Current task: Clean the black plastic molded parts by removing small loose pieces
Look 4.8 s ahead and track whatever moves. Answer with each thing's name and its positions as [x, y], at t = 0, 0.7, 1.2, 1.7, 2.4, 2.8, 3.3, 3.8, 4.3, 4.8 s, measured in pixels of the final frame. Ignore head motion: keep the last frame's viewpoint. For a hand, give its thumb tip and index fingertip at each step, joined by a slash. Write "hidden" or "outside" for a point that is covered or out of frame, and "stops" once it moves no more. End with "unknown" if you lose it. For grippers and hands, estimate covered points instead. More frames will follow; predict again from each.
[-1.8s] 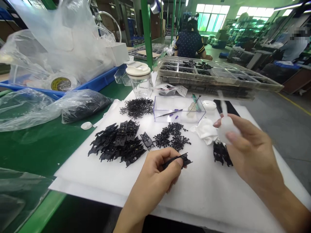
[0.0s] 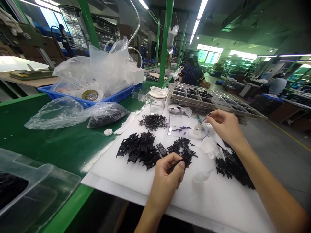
black plastic molded plate: [177, 164] [181, 163] [183, 163] [183, 163] [185, 160] [191, 157] [185, 161] [184, 160] [183, 162] [184, 163]
thin metal pick tool: [202, 121] [207, 139] [206, 143] [206, 142] [211, 121] [206, 121] [202, 123] stops
left hand: [184, 161]/[182, 171] [186, 161]/[184, 171] [186, 161]/[184, 172] [187, 161]/[184, 172] [188, 158]/[189, 162] [189, 160]/[197, 157] [193, 162]/[187, 153] [192, 163]/[187, 152] [189, 164]/[186, 154] [190, 164]/[188, 155]
right hand: [207, 118]/[208, 119] [214, 131]/[214, 131] [209, 136]/[209, 136] [211, 135]/[210, 134] [217, 120]/[218, 119] [211, 120]/[212, 117] [190, 141]/[207, 153] [183, 151]/[201, 156] [181, 155]/[200, 158] [183, 156]/[202, 159]

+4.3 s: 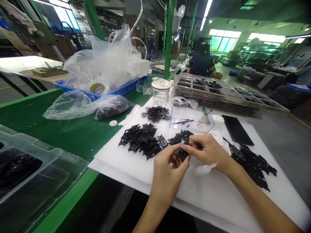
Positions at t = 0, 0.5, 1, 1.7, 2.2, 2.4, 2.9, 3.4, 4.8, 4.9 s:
black plastic molded plate: [182, 155] [183, 156] [180, 156] [154, 146] [157, 152] hidden hidden hidden hidden hidden
black plastic molded plate: hidden hidden hidden hidden [230, 125] [204, 130] [181, 142] [180, 145] [179, 152] [179, 152]
left hand: [188, 156]/[186, 147] [190, 157]/[188, 147] [184, 157]/[182, 146] [158, 144]/[154, 135] [166, 147]/[168, 144] [173, 150]/[177, 149] [177, 150]/[174, 138] [175, 150]/[169, 146] [177, 148]/[178, 145] [178, 147]/[178, 145]
right hand: [181, 148]/[201, 151] [182, 149]/[203, 152] [217, 121]/[223, 135] [232, 148]/[236, 148] [226, 121]/[227, 124] [203, 134]/[201, 130] [189, 150]/[184, 144] [186, 158]/[179, 139] [192, 144]/[191, 145] [191, 142]/[191, 145]

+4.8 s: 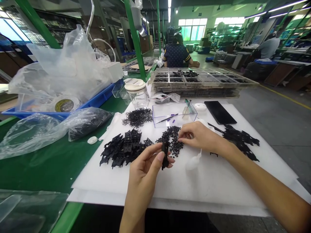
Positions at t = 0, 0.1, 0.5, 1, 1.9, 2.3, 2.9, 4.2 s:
left hand: [162, 151]/[163, 147] [162, 150]/[163, 147] [163, 150]/[164, 147] [165, 150]/[165, 147] [162, 147]/[164, 148] [164, 148]/[164, 149] [171, 154]/[167, 151] [173, 154]/[168, 149]
right hand: [180, 140]/[180, 141] [179, 138]/[179, 141] [176, 134]/[175, 136] [174, 134]/[173, 136] [170, 149]/[168, 147] [167, 154]/[167, 151] [166, 151]/[167, 149] [169, 149]/[169, 147]

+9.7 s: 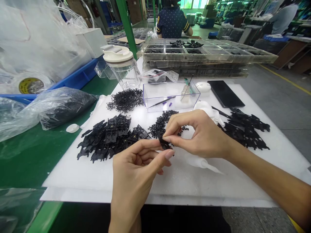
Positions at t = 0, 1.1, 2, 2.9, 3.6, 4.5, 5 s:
left hand: [173, 147]/[164, 146] [175, 152]/[164, 146] [172, 155]/[161, 145] [172, 154]/[160, 145] [171, 156]/[160, 146] [173, 155]/[163, 147] [176, 155]/[166, 148]
right hand: [166, 139]/[166, 144] [166, 141]/[168, 146] [166, 138]/[166, 142] [166, 137]/[166, 142] [167, 139]/[166, 142] [169, 140]/[171, 146] [169, 142]/[173, 147]

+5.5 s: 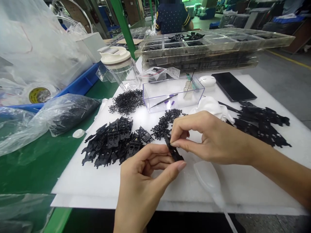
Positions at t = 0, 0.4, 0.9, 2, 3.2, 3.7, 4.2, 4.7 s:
black plastic molded plate: [173, 150] [172, 148] [168, 145] [167, 144] [165, 151] stops
left hand: [185, 160]/[174, 153] [181, 157]/[171, 150] [178, 155]/[166, 144] [165, 145]/[168, 141] [160, 146]/[168, 157] [162, 146]/[168, 158] stops
right hand: [175, 145]/[180, 153] [174, 142]/[176, 149] [167, 140]/[167, 140] [163, 129]/[161, 138] [164, 138]/[161, 151] stops

